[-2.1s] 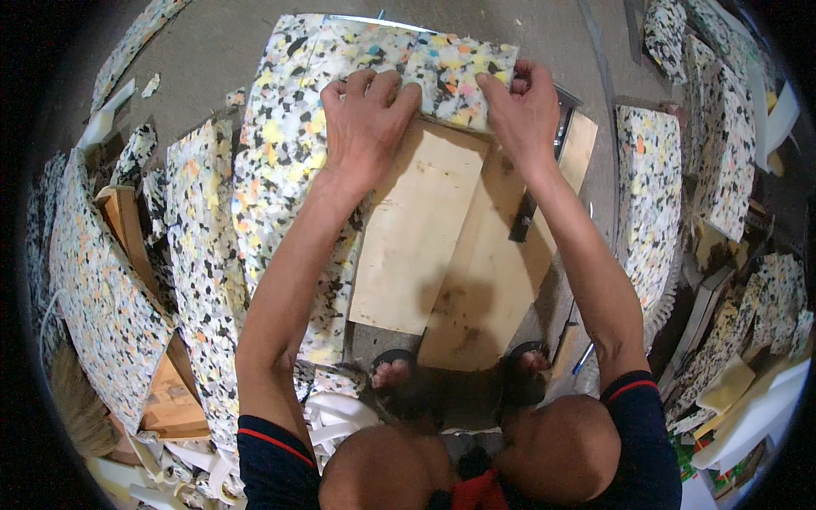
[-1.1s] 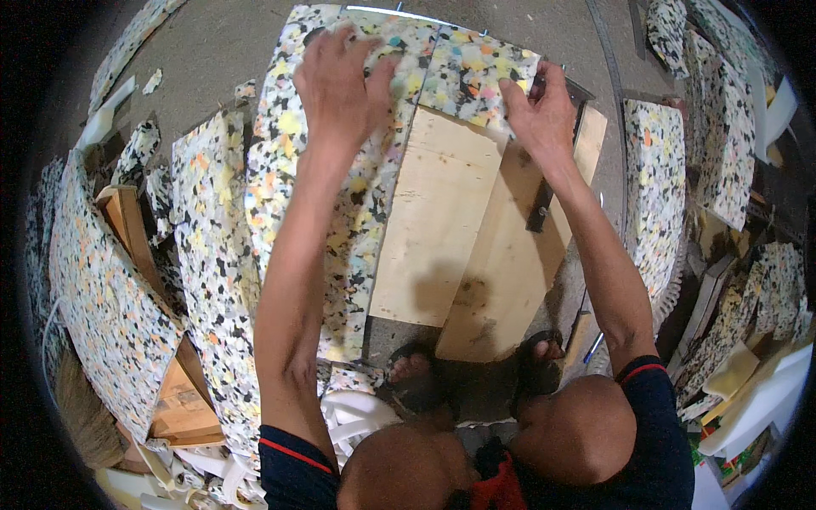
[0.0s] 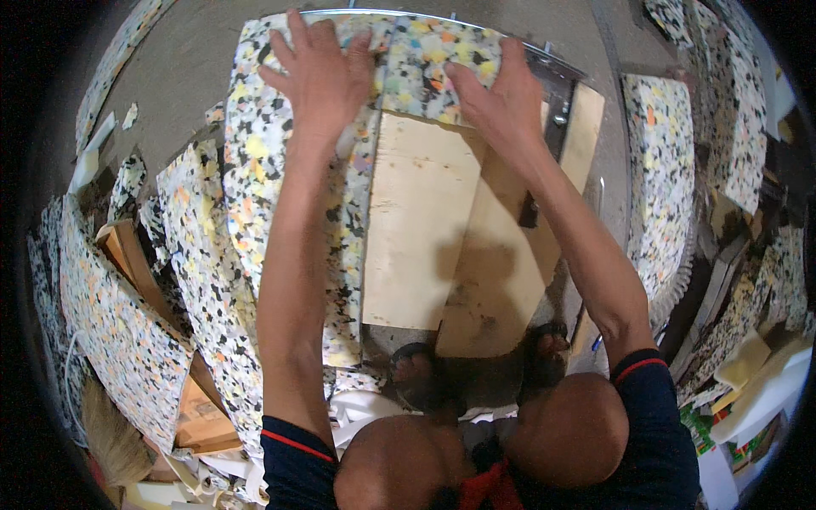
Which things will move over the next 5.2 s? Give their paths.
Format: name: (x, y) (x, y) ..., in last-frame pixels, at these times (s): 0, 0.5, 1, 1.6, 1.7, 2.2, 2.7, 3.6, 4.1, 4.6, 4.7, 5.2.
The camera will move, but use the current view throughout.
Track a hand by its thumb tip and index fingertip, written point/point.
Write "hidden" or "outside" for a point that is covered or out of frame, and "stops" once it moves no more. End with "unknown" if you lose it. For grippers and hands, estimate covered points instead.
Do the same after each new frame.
left hand: (371, 44)/(324, 22) (446, 82)/(445, 43) (457, 78)/(448, 33) (424, 86)/(434, 60) (428, 84)/(434, 59) (337, 91)/(335, 60) (358, 100)/(360, 70) (359, 100)/(366, 62) (360, 98)/(375, 57) (361, 97)/(371, 56) (362, 98)/(370, 57) (366, 101)/(365, 58)
right hand: (450, 68)/(490, 55) (474, 70)/(491, 69) (470, 51)/(493, 68) (469, 88)/(490, 98) (467, 87)/(490, 97) (429, 98)/(433, 47) (409, 114)/(417, 64) (417, 103)/(416, 84) (412, 97)/(408, 86) (419, 116)/(407, 107) (415, 116)/(403, 108) (438, 117)/(447, 64)

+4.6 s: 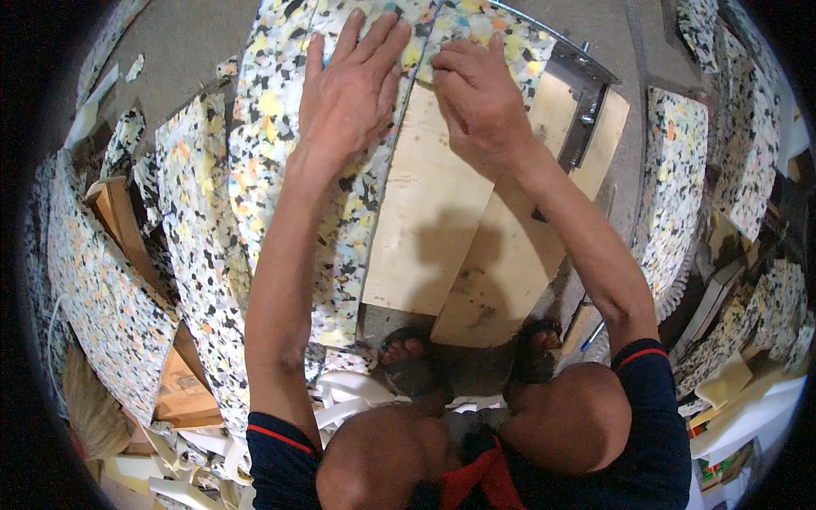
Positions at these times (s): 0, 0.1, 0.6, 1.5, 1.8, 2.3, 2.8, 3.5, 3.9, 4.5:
long rectangular speckled foam slab: (676, 189) (676, 189) (676, 189) (676, 189) (676, 189) (676, 189) (676, 189) (676, 189) (663, 213) (727, 307)
left hand: (390, 65)/(407, 25) (391, 66)/(406, 26) (395, 71)/(400, 27) (459, 84)/(463, 39) (490, 68)/(486, 21) (444, 48)/(465, 23) (354, 53)/(356, 18) (434, 305)/(424, 304) (489, 314)/(471, 310) (524, 358)/(512, 265)
right hand: (448, 93)/(439, 82) (445, 93)/(435, 82) (468, 98)/(487, 45) (526, 75)/(549, 54) (512, 52)/(528, 35) (532, 66)/(535, 54) (463, 84)/(473, 41) (661, 212)/(691, 210) (676, 225)/(692, 214) (797, 330)/(806, 273)

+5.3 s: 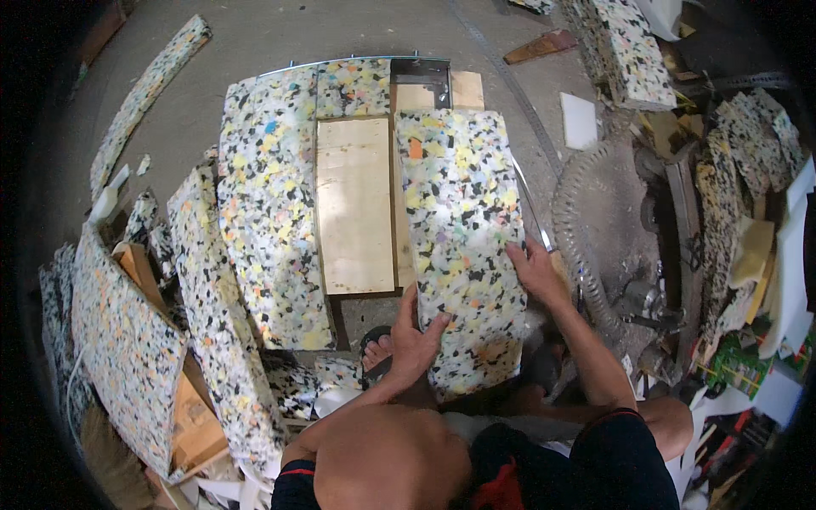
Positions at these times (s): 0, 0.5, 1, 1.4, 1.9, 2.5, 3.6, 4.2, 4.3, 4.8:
long rectangular speckled foam slab: (464, 242) (449, 242) (461, 244) (470, 241) (467, 209) (469, 218) (469, 202) stops
long knife with wooden handle: (538, 229) (538, 229) (538, 229) (538, 229) (538, 229) (538, 229) (538, 229) (557, 218) (550, 214) (477, 210)
plywood panel with metal bracket and foam padding: (356, 204) (344, 203) (355, 202) (370, 214) (363, 188) stops
left hand: (444, 315)/(416, 283) (338, 280)/(349, 285) (364, 275)/(372, 279) (412, 273)/(410, 281) (470, 195)/(442, 152) (454, 182)/(436, 132) (480, 153)/(476, 120) (453, 140)/(455, 122) (452, 137)/(452, 119) (449, 132)/(437, 112)
right hand: (503, 245)/(507, 232) (488, 243)/(498, 215) (503, 236)/(502, 213) (511, 216)/(515, 193) (507, 223)/(515, 207) (474, 228)/(514, 208) (552, 255)/(555, 244) (549, 288)/(567, 263) (540, 289)/(559, 260) (489, 310)/(505, 267)

